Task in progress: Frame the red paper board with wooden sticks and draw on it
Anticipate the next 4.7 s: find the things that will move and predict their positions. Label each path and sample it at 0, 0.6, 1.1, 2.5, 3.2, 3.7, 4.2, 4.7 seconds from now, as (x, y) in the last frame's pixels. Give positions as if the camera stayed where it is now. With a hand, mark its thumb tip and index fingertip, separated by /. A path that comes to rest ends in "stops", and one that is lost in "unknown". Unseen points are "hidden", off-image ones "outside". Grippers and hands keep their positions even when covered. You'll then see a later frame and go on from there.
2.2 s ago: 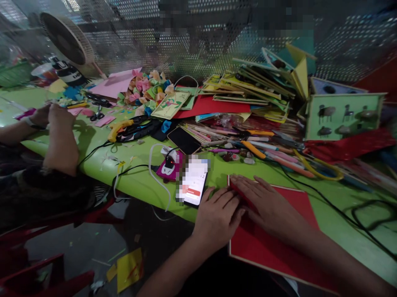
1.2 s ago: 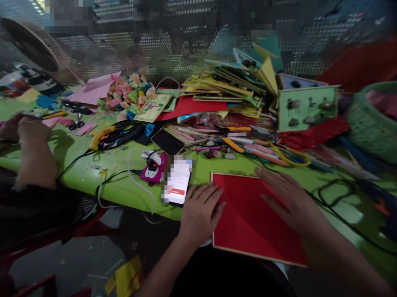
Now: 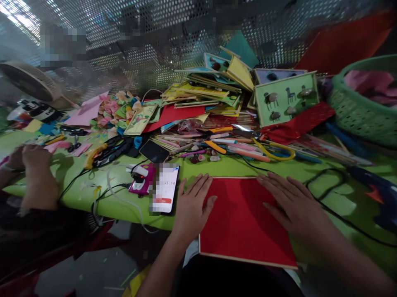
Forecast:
left hand: (212, 195)/(213, 178) (212, 192)/(212, 177) (206, 191)/(207, 178) (206, 191)/(206, 177) (207, 192)/(207, 178) (212, 188)/(211, 176) (213, 179)/(215, 179) (204, 180)/(207, 184)
right hand: (265, 201)/(258, 177) (274, 212)/(258, 195) (271, 219)/(256, 197) (263, 218)/(251, 194) (276, 213)/(275, 215) (291, 205)/(290, 208) (291, 203)/(291, 208) (293, 204)/(293, 210)

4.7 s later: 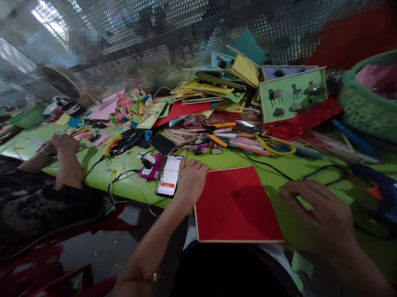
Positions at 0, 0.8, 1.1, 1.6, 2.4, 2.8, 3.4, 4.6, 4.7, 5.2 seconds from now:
red paper board edged with wooden sticks: (234, 204) (234, 203) (235, 198) (242, 203) (237, 195) (229, 196) stops
left hand: (204, 169)/(207, 173) (200, 177)/(201, 178) (199, 182)/(201, 181) (203, 188)/(205, 184) (212, 184)/(217, 171) (213, 183)/(217, 170) (211, 180)/(214, 169) (226, 218)/(231, 219) (227, 218)/(233, 219) (236, 217)/(245, 217)
right hand: (284, 192)/(283, 197) (287, 191)/(285, 194) (287, 193)/(285, 194) (299, 185)/(296, 188) (275, 215)/(273, 189) (273, 212)/(272, 186) (286, 206)/(283, 193) (286, 206)/(283, 200) (284, 209)/(280, 200) (270, 221)/(265, 216)

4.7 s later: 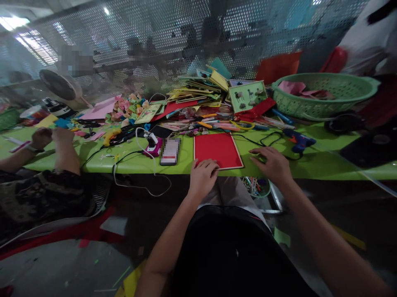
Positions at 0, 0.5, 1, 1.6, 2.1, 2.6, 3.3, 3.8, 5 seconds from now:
dark blue hot glue gun: (300, 141) (300, 141) (300, 141) (300, 141) (300, 141) (311, 143) (302, 154) (282, 153) (260, 148)
left hand: (217, 170)/(221, 170) (223, 169)/(228, 168) (225, 168)/(229, 168) (228, 167)/(230, 168) (228, 168)/(230, 168) (230, 167)/(230, 168) (229, 167)/(230, 167) (229, 166)/(230, 167) (229, 167)/(230, 164)
right hand: (251, 157)/(249, 154) (244, 166)/(241, 165) (243, 165)/(241, 165) (266, 157)/(264, 157) (298, 140)/(306, 138) (316, 141)/(318, 141) (299, 167)/(299, 163) (279, 165)/(284, 168) (258, 157)/(264, 161)

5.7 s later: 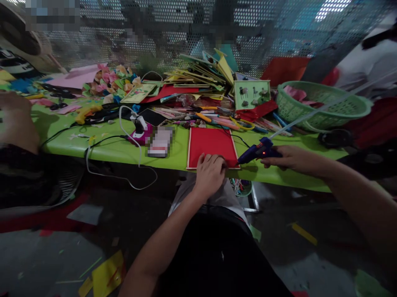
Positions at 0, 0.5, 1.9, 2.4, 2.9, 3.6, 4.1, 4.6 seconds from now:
dark blue hot glue gun: (259, 151) (260, 151) (258, 149) (257, 149) (258, 148) (262, 149) (298, 141) hidden
right hand: (259, 161)/(263, 163) (258, 161)/(267, 163) (259, 158)/(261, 159) (257, 158)/(259, 158) (255, 156)/(261, 156) (260, 157)/(266, 159) (289, 143)/(289, 149) unknown

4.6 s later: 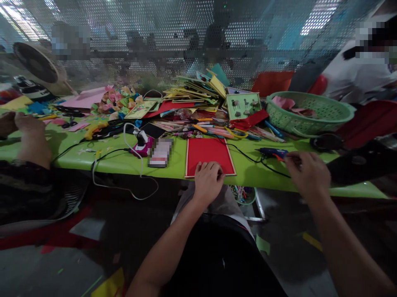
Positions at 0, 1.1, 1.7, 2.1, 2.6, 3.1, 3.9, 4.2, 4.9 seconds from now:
red paper board edged with wooden sticks: (209, 157) (209, 157) (209, 157) (209, 157) (209, 157) (210, 161) (211, 168) (217, 163) (217, 163)
left hand: (222, 175)/(221, 174) (222, 174)/(222, 175) (221, 174)/(222, 174) (217, 177)/(220, 174) (199, 184)/(203, 175) (189, 183)/(195, 179) (176, 177)/(186, 177) (181, 163)/(190, 162) (192, 159)/(191, 151)

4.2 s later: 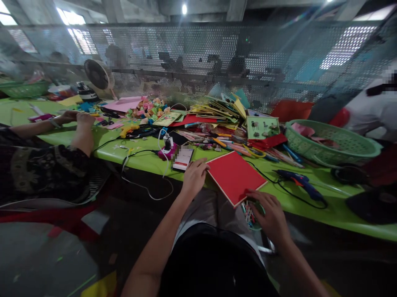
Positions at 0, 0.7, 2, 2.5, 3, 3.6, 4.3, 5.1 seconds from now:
left hand: (202, 170)/(210, 170) (211, 168)/(210, 160) (212, 161)/(210, 155) (211, 161)/(208, 155) (210, 161)/(207, 154) (212, 160)/(209, 154) (195, 185)/(195, 184) (218, 192)/(217, 194)
right hand: (250, 203)/(246, 195) (259, 197)/(255, 184) (251, 173)/(248, 167) (240, 170)/(237, 163) (243, 169)/(240, 162) (249, 167)/(251, 161) (250, 167)/(246, 163) (238, 178)/(235, 173)

